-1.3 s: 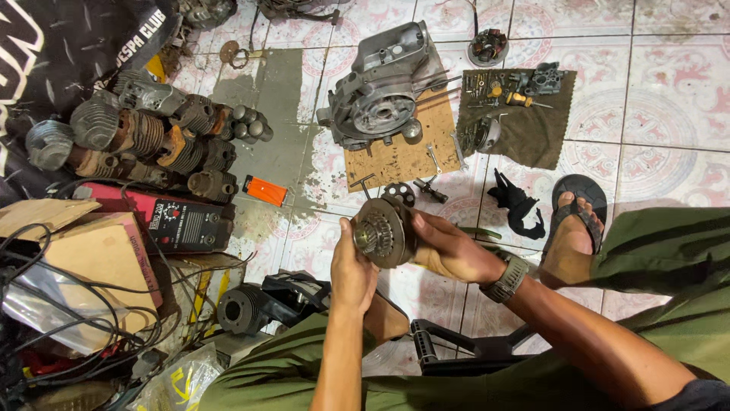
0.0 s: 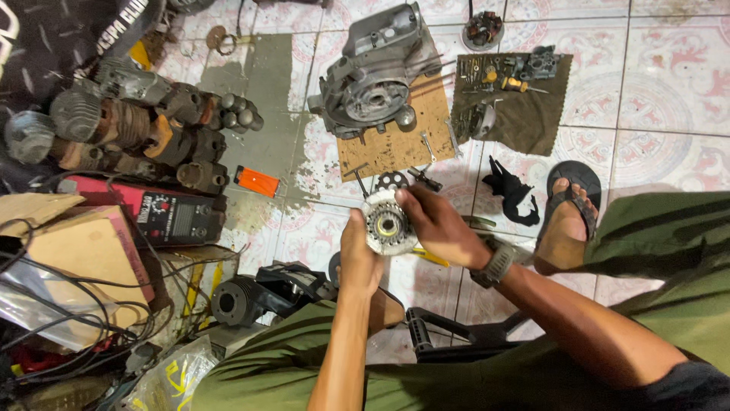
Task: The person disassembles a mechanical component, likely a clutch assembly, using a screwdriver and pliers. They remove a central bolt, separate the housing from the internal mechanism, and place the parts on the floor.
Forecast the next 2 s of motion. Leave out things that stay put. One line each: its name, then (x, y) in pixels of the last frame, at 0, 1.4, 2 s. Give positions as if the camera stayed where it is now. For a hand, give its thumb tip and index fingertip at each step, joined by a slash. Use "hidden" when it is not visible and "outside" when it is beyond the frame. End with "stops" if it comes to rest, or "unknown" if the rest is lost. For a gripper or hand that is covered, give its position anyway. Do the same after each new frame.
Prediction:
round metal clutch assembly: (388, 224) (355, 218) (358, 219)
green-handled tool: hidden (417, 171) (435, 192)
left hand: (353, 214)/(381, 205) (353, 235)/(343, 197) (360, 240)/(337, 195)
right hand: (400, 196)/(391, 210) (418, 215)/(421, 183) (413, 247)/(421, 196)

